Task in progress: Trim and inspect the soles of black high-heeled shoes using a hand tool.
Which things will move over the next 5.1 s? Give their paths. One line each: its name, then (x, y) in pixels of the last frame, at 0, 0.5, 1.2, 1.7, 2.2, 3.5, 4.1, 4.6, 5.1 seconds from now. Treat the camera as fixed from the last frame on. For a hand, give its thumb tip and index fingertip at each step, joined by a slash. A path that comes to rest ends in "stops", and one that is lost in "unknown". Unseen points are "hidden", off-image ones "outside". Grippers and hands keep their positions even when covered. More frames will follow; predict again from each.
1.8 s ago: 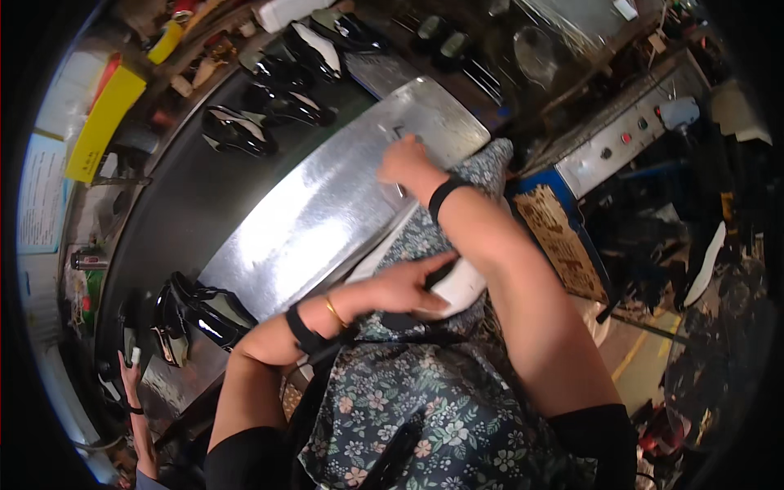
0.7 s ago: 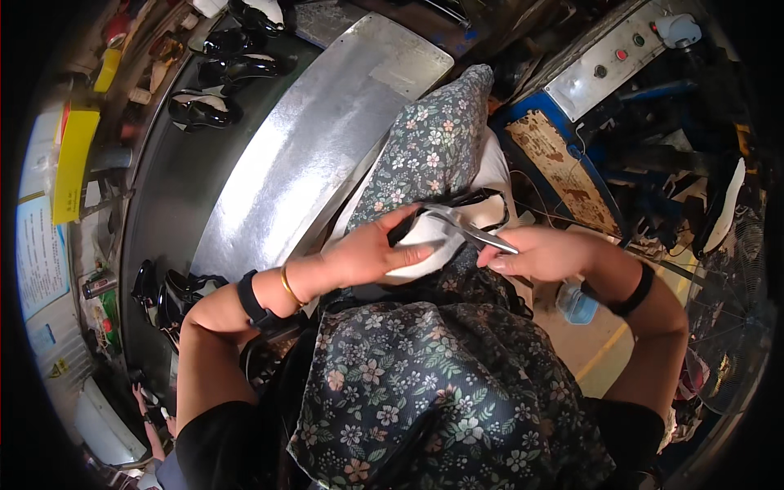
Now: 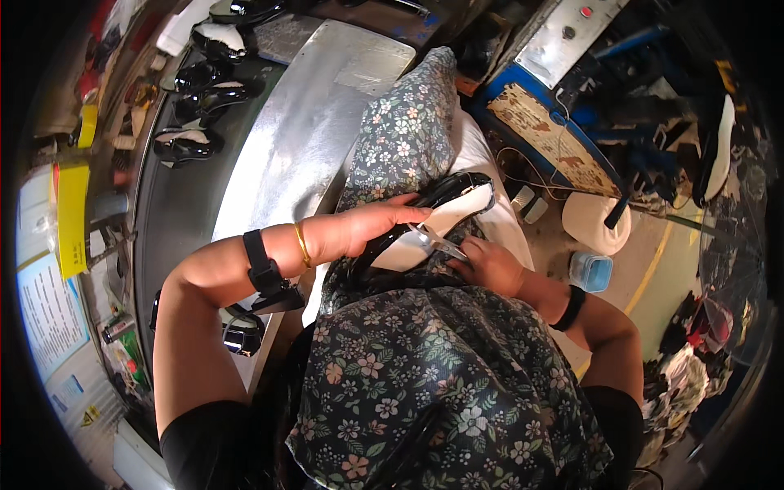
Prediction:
metal lasting pliers: (441, 245) (453, 223) (448, 125) (423, 162) (445, 176) (472, 145) (444, 77) (285, 112) (398, 169)
black patent shoe on last: (435, 223) (437, 218) (360, 188) (366, 188) (400, 190) (408, 189) (399, 185) (362, 201) (385, 203)
left hand: (431, 211)/(424, 207) (434, 241)/(414, 199) (346, 75)/(380, 84) (373, 83)/(397, 93) (385, 103)/(406, 110) (420, 134)/(408, 103) (417, 172)/(375, 101) (408, 219)/(326, 143) (425, 226)/(358, 136)
right hand: (453, 268)/(466, 257) (460, 251)/(466, 249) (424, 177)/(441, 176) (453, 194)/(421, 209) (455, 212)/(447, 219) (462, 204)/(466, 205) (458, 122)/(451, 144) (404, 79)/(437, 140) (467, 193)/(509, 207)

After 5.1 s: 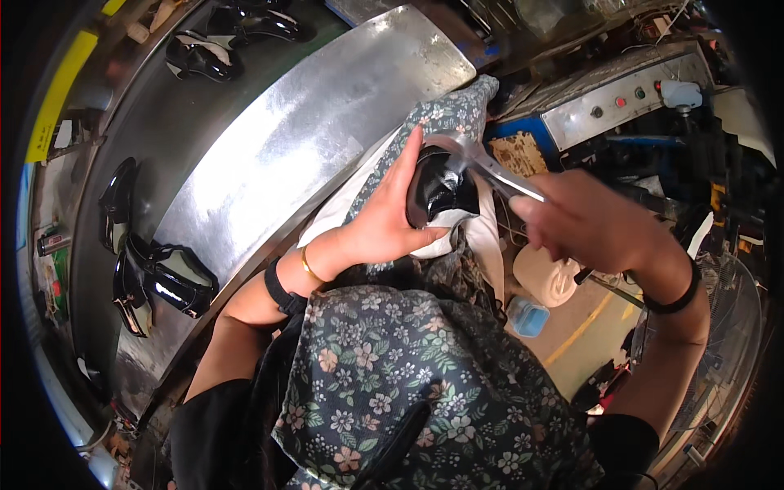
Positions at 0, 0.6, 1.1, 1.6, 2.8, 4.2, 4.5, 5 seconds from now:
metal lasting pliers: (490, 171) (466, 69) (378, 82) stops
black patent shoe on last: (441, 196) (400, 195) (306, 143) (251, 114) (263, 142) (711, 248) (705, 248) (702, 242)
black patent shoe on last: (696, 239) (696, 239) (696, 239) (701, 231) (491, 239) (470, 14) stops
left hand: (440, 231)/(414, 124) (416, 231)/(368, 121) (326, 179)/(265, 52) (369, 92)/(369, 44) (500, 208)/(501, 192) (355, 193)/(372, 164) (376, 189)/(392, 162) (393, 197)/(408, 173)
right hand: (528, 213)/(547, 235) (489, 111)/(508, 135) (445, 114)/(446, 93) (664, 232)/(693, 234) (524, 221)/(501, 183) (679, 234)/(706, 228) (686, 238)/(704, 230) (675, 228)/(697, 215)

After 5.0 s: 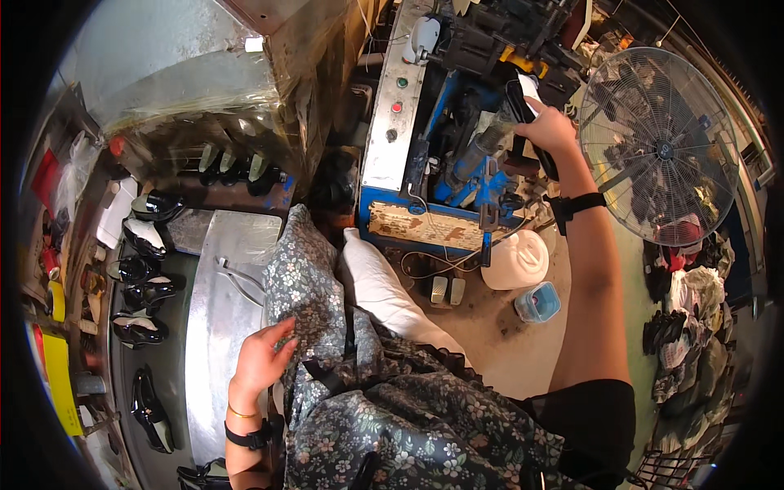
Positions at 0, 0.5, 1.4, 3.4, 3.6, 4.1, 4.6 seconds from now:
black patent shoe on last: (530, 120) (540, 100) (427, 139) stops
black patent shoe on last: (153, 290) (153, 290) (284, 306) (318, 316) stops
left hand: (294, 345)/(291, 324) (183, 286)/(186, 296) (254, 339)/(265, 328) (294, 287)/(284, 268) (294, 287)/(283, 268) (289, 285)/(281, 270) (287, 283)/(277, 268)
right hand: (520, 136)/(528, 101) (522, 121)/(530, 92) (248, 251)/(246, 242) (311, 294)/(320, 285) (322, 285)/(329, 286) (304, 295)/(325, 293) (325, 306)/(325, 305)

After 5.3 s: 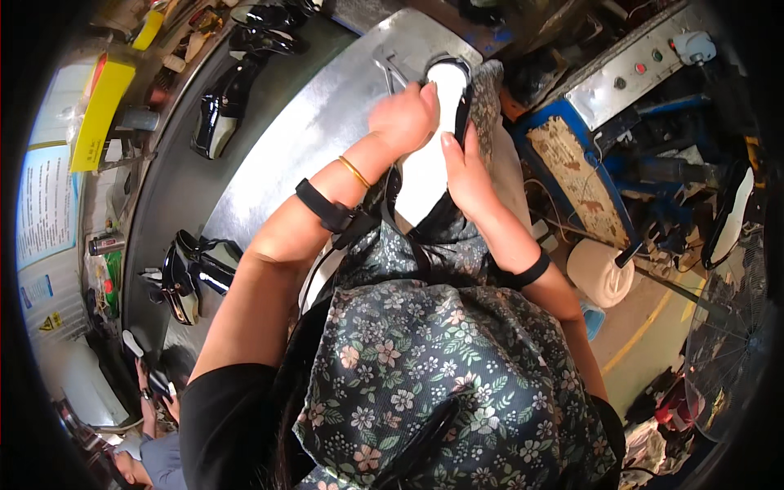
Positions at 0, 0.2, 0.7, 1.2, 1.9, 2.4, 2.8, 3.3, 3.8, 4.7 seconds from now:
black patent shoe on last: (730, 218) (730, 218) (730, 218) (731, 233) (441, 128) (457, 187) (500, 218) (440, 6) stops
black patent shoe on last: (431, 147) (438, 153) (435, 136) (311, 111) (319, 128) (319, 128) (324, 120) (314, 122) (720, 156) (756, 213)
left hand: (430, 95)/(425, 106) (409, 117)/(419, 115) (398, 100)/(432, 112) (358, 154)/(307, 117) (376, 52)/(437, 48) (433, 118)/(449, 141) (345, 109)/(297, 86) (285, 111)/(306, 106) (396, 158)/(403, 139) (374, 160)/(378, 144)
right hand: (446, 143)/(462, 123) (457, 151)/(464, 127) (470, 137)/(464, 122) (730, 206)/(747, 194) (433, 235)/(493, 134) (522, 214)/(502, 163) (590, 219)/(562, 195) (398, 70)/(410, 37) (688, 204)/(719, 184) (729, 227)/(749, 223)

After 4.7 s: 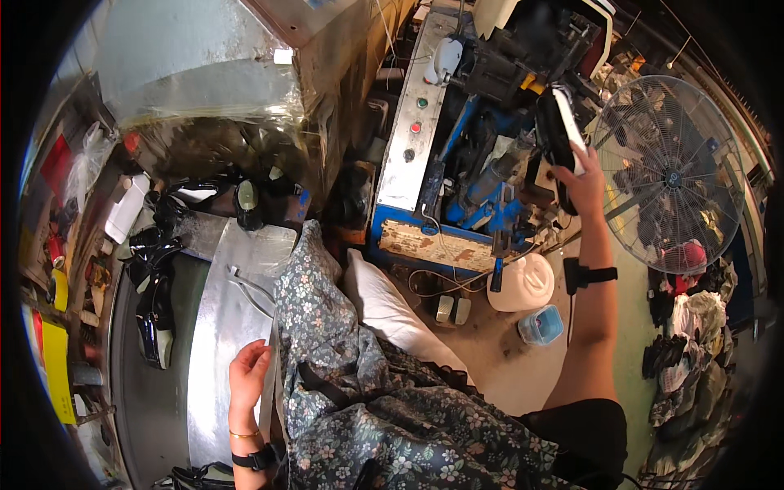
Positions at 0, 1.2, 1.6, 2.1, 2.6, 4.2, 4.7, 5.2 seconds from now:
black patent shoe on last: (561, 137) (530, 125) (534, 133) stops
black patent shoe on last: hidden (153, 327) (163, 313) (289, 346) (299, 330) (311, 341) (306, 334) (304, 336)
left hand: (267, 356)/(263, 343) (167, 286)/(153, 277) (167, 323)/(155, 307) (299, 332)/(266, 290) (306, 296)/(283, 271) (297, 300)/(292, 287) (252, 299)/(267, 287) (271, 330)/(289, 334)
right hand: (557, 169)/(572, 143) (532, 160)/(540, 137) (346, 286)/(344, 277) (281, 290)/(280, 274) (295, 280)/(286, 270) (328, 334)/(333, 323) (316, 322)/(314, 303) (310, 317)/(312, 294)

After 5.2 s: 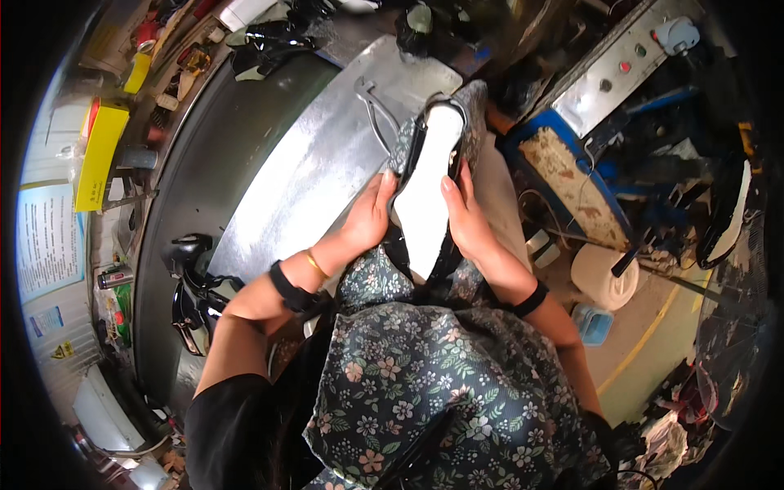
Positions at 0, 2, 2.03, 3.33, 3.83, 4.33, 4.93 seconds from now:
black patent shoe on last: (728, 214) (732, 186) (725, 183) (529, 119) (446, 24) stops
black patent shoe on last: (429, 190) (306, 158) (306, 158) (288, 155) (319, 147) (715, 214) (732, 203)
left hand: (390, 163)/(403, 177) (413, 197)/(420, 179) (427, 193)/(435, 175) (308, 193)/(277, 164) (356, 226)/(319, 169) (421, 263)/(442, 230) (404, 252)/(417, 226)
right hand: (444, 173)/(454, 149) (687, 217)/(735, 223) (674, 220)/(729, 225) (584, 153)/(577, 132) (419, 131)/(457, 70) (711, 254)/(730, 216) (731, 199)/(743, 188)

